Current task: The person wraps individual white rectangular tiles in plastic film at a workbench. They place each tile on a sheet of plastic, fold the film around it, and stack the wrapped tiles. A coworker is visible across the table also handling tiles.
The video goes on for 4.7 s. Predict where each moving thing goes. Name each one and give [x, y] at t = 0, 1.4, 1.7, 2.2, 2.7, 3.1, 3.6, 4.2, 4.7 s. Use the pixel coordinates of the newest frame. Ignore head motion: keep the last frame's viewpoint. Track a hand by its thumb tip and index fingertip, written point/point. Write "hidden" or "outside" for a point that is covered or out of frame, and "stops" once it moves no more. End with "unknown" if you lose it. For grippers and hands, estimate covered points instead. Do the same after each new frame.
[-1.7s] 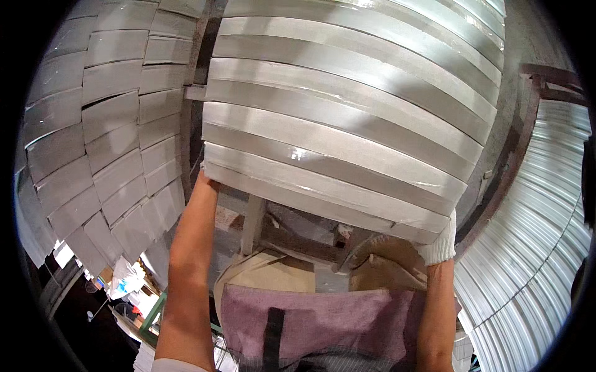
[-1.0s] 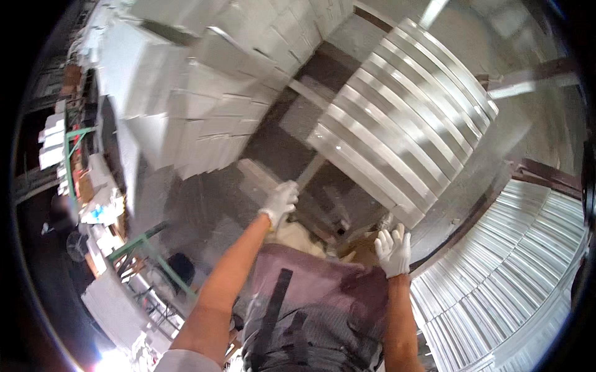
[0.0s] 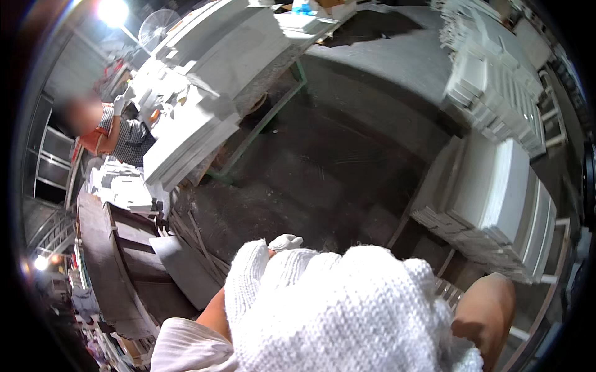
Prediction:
left hand: [300, 241]/[296, 248] [301, 158]/[303, 156] [310, 119]/[309, 121] [311, 23]/[309, 20] [295, 32]/[287, 34] [300, 29]/[292, 29] [299, 30]/[292, 29] [304, 38]/[308, 42] [307, 33]/[311, 37]
right hand: [300, 315]/[306, 281] outside outside [388, 35]/[386, 35] [404, 47]/[403, 49] [357, 7]/[355, 10] [339, 13]/[338, 16] [286, 11]/[283, 14] [265, 22]/[256, 28]

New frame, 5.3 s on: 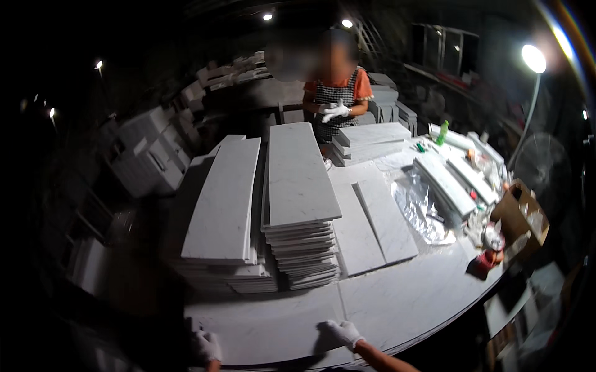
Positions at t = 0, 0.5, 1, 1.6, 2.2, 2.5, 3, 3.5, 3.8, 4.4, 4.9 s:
long white marble tile: [270, 330] [276, 345] [388, 337] [410, 297] [415, 299] stops
clear plastic film sheet: [421, 208] [421, 208] [421, 208] [421, 208] [421, 208] [421, 208] [421, 208] [421, 208] [421, 208] [441, 204] [442, 217]
silver utility knife: hidden [435, 216] [435, 216] [435, 216] [435, 216] [435, 216] [426, 221] [473, 214] [476, 215] [476, 222] [476, 222]
left hand: [211, 335]/[204, 333] [207, 355]/[213, 359] [331, 366]/[336, 359] [380, 326]/[382, 326] [416, 300]/[411, 301] [438, 296]/[434, 287] [435, 296]/[433, 288] [439, 262]/[436, 250] [436, 246]/[434, 232] [453, 233]/[450, 229] [463, 249]/[455, 246]
right hand: [329, 321]/[328, 327] [333, 338]/[332, 339] [437, 314]/[431, 320] [451, 281]/[447, 287] [466, 250]/[469, 248] [460, 237]/[462, 234] [432, 226]/[432, 224] [473, 225]/[474, 219] [475, 227]/[476, 219] [458, 234]/[451, 237] [458, 237]/[452, 240]

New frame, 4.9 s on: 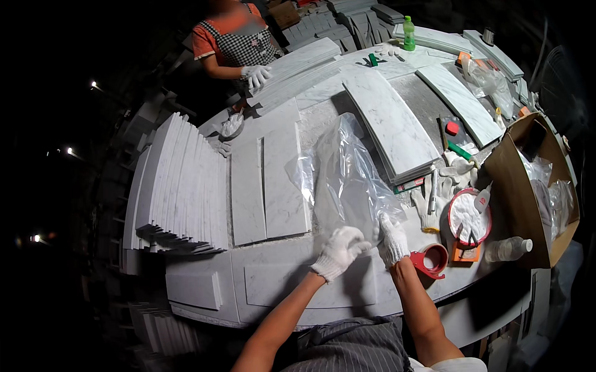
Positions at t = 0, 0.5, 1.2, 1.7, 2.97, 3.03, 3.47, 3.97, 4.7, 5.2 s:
clear plastic film sheet: [346, 186] [335, 200] [340, 201] [334, 201] [327, 201] [326, 199] [331, 192] [311, 221] [299, 248] [321, 243]
crumpled clear plastic film: hidden hidden hidden hidden hidden hidden hidden hidden [367, 214] [386, 208]
silver utility knife: [433, 191] [433, 191] [433, 191] [433, 191] [433, 191] [433, 191] [433, 191] hidden hidden [434, 177]
left hand: [367, 246]/[358, 237] [361, 225]/[363, 225] [343, 215]/[346, 218] [337, 212]/[342, 214] [322, 225]/[324, 223] [326, 226]/[328, 224] [339, 232]/[330, 233] [197, 251]/[198, 249] [346, 240]/[337, 206] [345, 228]/[353, 214]
right hand: [384, 215]/[379, 216] [374, 217]/[367, 224] [362, 222]/[358, 224] [358, 218]/[356, 218] [352, 209]/[352, 210] [346, 214]/[349, 209] [337, 224]/[333, 220] [447, 187]/[446, 179] [385, 220]/[374, 196] [431, 188]/[440, 171]

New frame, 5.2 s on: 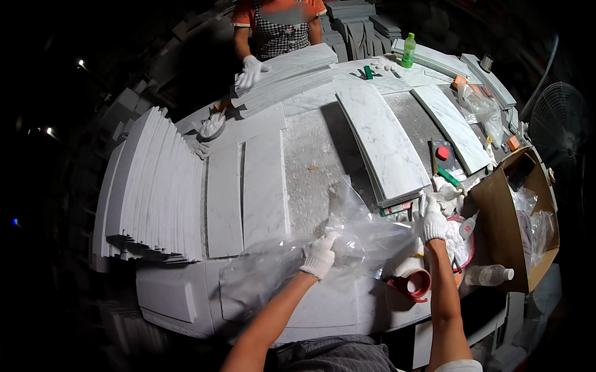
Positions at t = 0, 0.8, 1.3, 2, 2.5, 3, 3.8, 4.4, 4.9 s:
clear plastic film sheet: [303, 262] [282, 263] [250, 288] [253, 305] [245, 320] [266, 313] [274, 316] [279, 315] [280, 314]
crumpled clear plastic film: [372, 231] [370, 202] [359, 214] stops
silver utility knife: [423, 203] [374, 203] hidden hidden hidden hidden hidden hidden hidden
left hand: [329, 248]/[337, 235] [354, 236]/[355, 222] [288, 262]/[289, 254] [342, 321]/[350, 313] [319, 334]/[325, 330] [311, 339]/[316, 334] [260, 340]/[263, 334] [267, 346]/[260, 319] [283, 311]/[285, 302]
right hand: [418, 213]/[429, 196] [389, 225]/[385, 206] [388, 223]/[387, 206] [356, 284]/[322, 281] [279, 331]/[274, 283] [298, 300]/[294, 290] [328, 306]/[326, 309] [331, 299]/[330, 298] [304, 318]/[306, 313]

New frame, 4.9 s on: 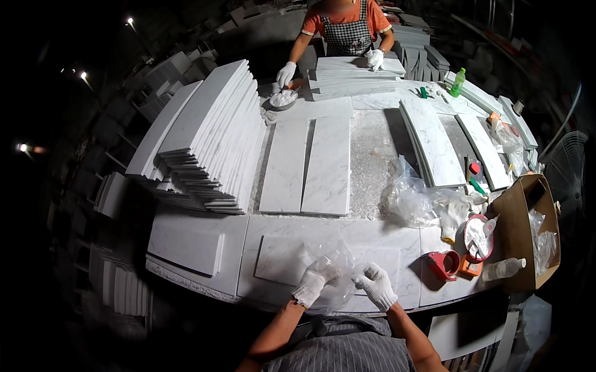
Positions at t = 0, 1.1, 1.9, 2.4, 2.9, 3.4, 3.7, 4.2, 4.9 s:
clear plastic film sheet: [331, 272] [329, 256] [324, 266] [333, 267] [323, 280] [325, 279] [332, 285] [331, 278] [327, 276]
left hand: [334, 269]/[336, 261] [282, 254]/[277, 246] [277, 265]/[264, 255] [316, 284]/[302, 270] [274, 266]/[269, 261] [364, 276]/[369, 263] [364, 284]/[366, 266] [335, 279]/[332, 260] [276, 278]/[271, 279]
right hand: [355, 276]/[357, 273] [391, 260]/[390, 262] [389, 266]/[389, 267] [401, 269]/[401, 266] [393, 301]/[386, 309] [392, 323]/[383, 331] [405, 331]/[405, 333] [376, 284]/[384, 274] [400, 270]/[405, 268]

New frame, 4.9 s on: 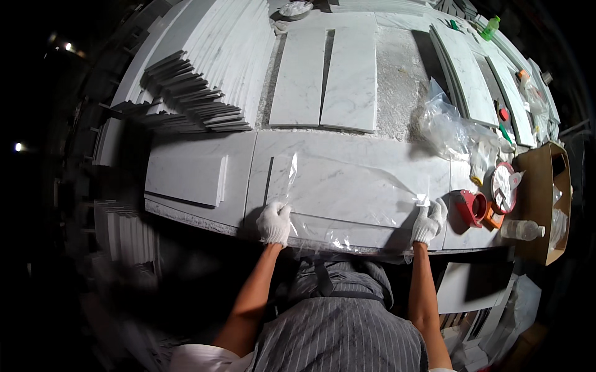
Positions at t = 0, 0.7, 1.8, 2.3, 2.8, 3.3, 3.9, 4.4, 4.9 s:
left hand: [288, 206]/[282, 207] [389, 211]/[394, 192] [396, 208]/[403, 194] [287, 211]/[268, 203] [279, 214]/[273, 217] [285, 211]/[276, 215] [268, 207]/[262, 210] [264, 206]/[258, 211] [263, 207]/[257, 212]
right hand: [424, 205]/[429, 204] [418, 201]/[423, 207] [408, 215]/[410, 204] [412, 202]/[423, 188] [413, 201]/[424, 186] [410, 202]/[421, 187] [400, 203]/[409, 187] [404, 202]/[415, 188] [405, 208]/[417, 194]

